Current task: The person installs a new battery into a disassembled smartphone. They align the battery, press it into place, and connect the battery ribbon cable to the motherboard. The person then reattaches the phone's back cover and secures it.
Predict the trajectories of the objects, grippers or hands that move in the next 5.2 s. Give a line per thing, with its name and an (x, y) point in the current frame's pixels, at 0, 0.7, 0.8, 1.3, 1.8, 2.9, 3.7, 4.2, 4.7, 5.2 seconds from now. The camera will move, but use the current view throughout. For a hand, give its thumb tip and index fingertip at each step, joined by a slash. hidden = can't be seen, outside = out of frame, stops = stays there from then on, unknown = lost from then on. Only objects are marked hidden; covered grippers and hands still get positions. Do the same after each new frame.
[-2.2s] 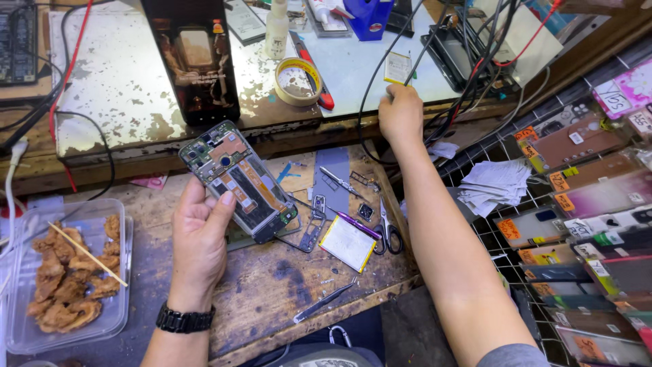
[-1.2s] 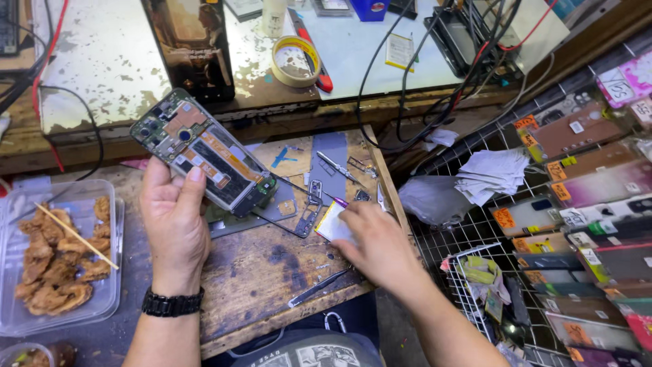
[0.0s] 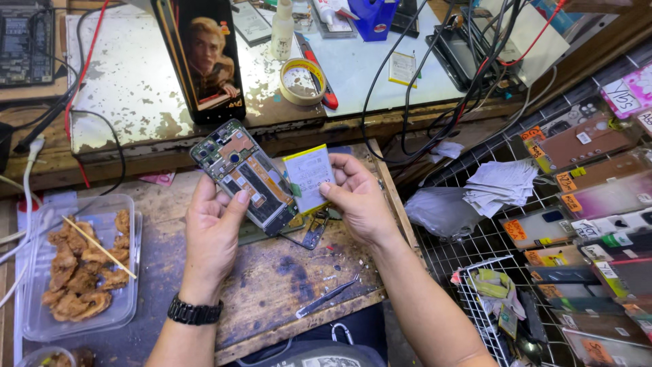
opened smartphone with exposed internals: (244, 176) (256, 179) (258, 180) stops
silver phone battery with yellow edges and green tab: (310, 177) (353, 154) (351, 156) (344, 162) (326, 173) (313, 175) stops
left hand: (248, 192)/(236, 158) (256, 194)/(246, 161) (258, 194)/(248, 162) (258, 194)/(248, 163) (258, 195)/(247, 161) (260, 198)/(250, 164) stops
right hand: (321, 184)/(322, 156) (363, 152)/(372, 137) (358, 157)/(370, 131) (351, 160)/(362, 149) (340, 166)/(336, 155) (333, 170)/(327, 162) stops

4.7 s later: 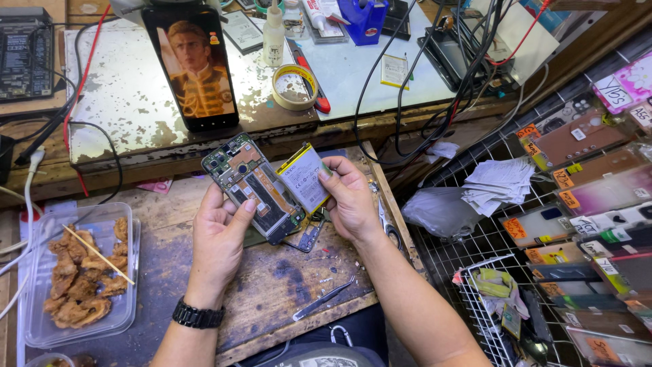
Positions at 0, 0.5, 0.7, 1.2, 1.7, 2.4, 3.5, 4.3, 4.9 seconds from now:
silver phone battery with yellow edges and green tab: (306, 178) (306, 179) (306, 178) (298, 184) (296, 185) (294, 187) (291, 190) (281, 194) (275, 204)
left hand: (254, 202)/(244, 170) (254, 201)/(245, 171) (255, 201)/(246, 171) (258, 203)/(249, 172) (261, 204)/(251, 172) (262, 203)/(252, 171) (266, 206)/(255, 172) stops
right hand: (325, 173)/(320, 165) (325, 173)/(320, 165) (325, 172)/(320, 165) (311, 184)/(312, 170) (310, 184)/(313, 171) (307, 187)/(310, 175) (306, 191)/(308, 178) (296, 197)/(297, 172) (292, 199)/(290, 185)

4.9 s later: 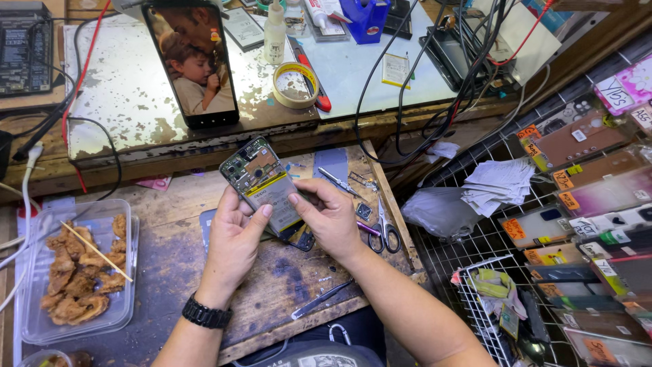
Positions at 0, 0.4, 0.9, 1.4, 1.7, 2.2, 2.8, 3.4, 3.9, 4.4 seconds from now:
silver phone battery with yellow edges and green tab: (277, 203) (275, 203) (273, 202) (274, 199) (274, 199) (276, 202) (272, 204) (270, 207) (265, 211) (263, 209)
left hand: (270, 207)/(260, 173) (267, 207)/(257, 173) (265, 204)/(256, 171) (261, 203)/(252, 171) (260, 203)/(253, 172) (260, 203)/(255, 173) (261, 203)/(254, 172) (264, 203)/(254, 172) (270, 211)/(251, 173) (273, 217)/(244, 167)
right hand: (293, 198)/(291, 185) (292, 199)/(293, 183) (293, 203)/(295, 180) (317, 209)/(293, 176) (304, 200)/(289, 180) (300, 204)/(289, 187) (298, 207)/(289, 193) (296, 206)/(281, 181) (292, 214)/(270, 190) (292, 216)/(269, 192)

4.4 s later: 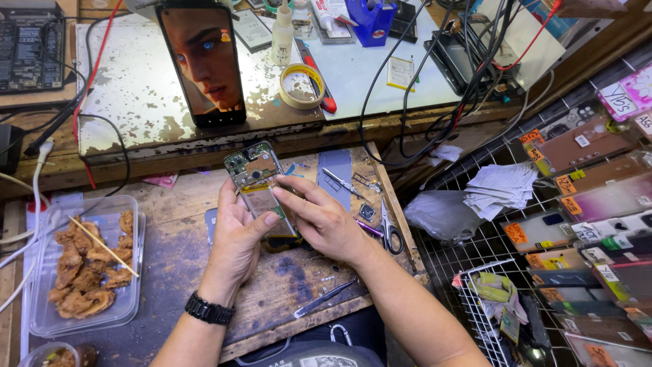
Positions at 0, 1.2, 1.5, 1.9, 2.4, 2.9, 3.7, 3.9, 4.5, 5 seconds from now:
opened smartphone with exposed internals: (262, 195) (263, 198) (266, 198) (265, 202) (265, 201) (265, 202) (278, 209) (280, 210) (282, 208) (262, 199)
silver phone battery with yellow edges and green tab: (267, 209) (267, 212) (270, 213) (268, 215) (270, 212) (270, 213) (282, 220) (283, 221) (285, 219) (267, 208)
left hand: (277, 217)/(249, 166) (281, 213)/(244, 166) (288, 219)/(250, 166) (287, 216)/(247, 167) (272, 207)/(245, 166) (270, 207)/(242, 169) (283, 215)/(259, 171) (283, 217)/(260, 174) (286, 216)/(265, 173) (265, 205)/(240, 171)
right hand: (295, 216)/(273, 191) (290, 217)/(285, 182) (294, 210)/(290, 182) (292, 218)/(285, 188) (291, 219)/(285, 185) (289, 215)/(284, 189) (295, 203)/(294, 202) (298, 202)/(294, 203) (299, 197)/(292, 200) (283, 215)/(276, 201)

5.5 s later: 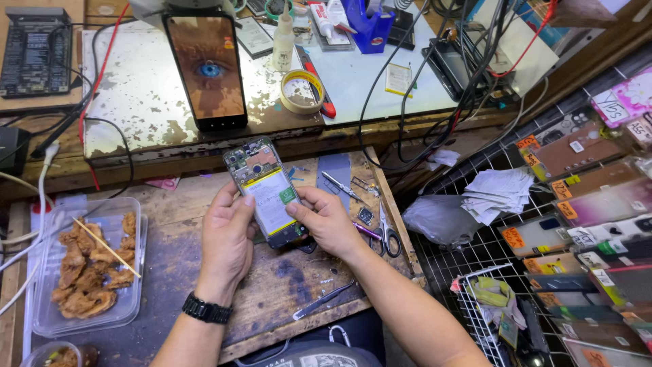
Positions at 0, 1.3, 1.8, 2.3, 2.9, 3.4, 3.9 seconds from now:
left hand: (250, 197)/(250, 175) (256, 197)/(253, 179) (259, 198)/(255, 178) (267, 204)/(257, 177) (268, 204)/(258, 178) (275, 209)/(267, 180) (274, 209)/(267, 181)
right hand: (289, 209)/(281, 198) (290, 211)/(281, 197) (291, 208)/(283, 195) (292, 208)/(284, 195) (298, 201)/(287, 196) stops

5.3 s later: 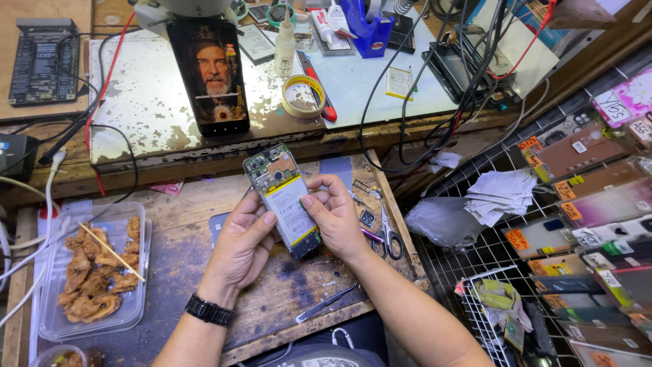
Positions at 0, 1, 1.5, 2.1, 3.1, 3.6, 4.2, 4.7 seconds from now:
opened smartphone with exposed internals: (284, 201) (280, 211) stops
silver phone battery with yellow edges and green tab: (290, 211) (288, 220) (283, 224) hidden hidden hidden hidden hidden
left hand: (271, 214)/(275, 182) (281, 220)/(282, 187) (279, 218)/(276, 186) (280, 218)/(274, 185) (289, 220)/(279, 186) stops
right hand: (305, 199)/(308, 186) (296, 213)/(291, 200) (287, 224)/(284, 200) (287, 223)/(283, 201) (296, 217)/(289, 211) stops

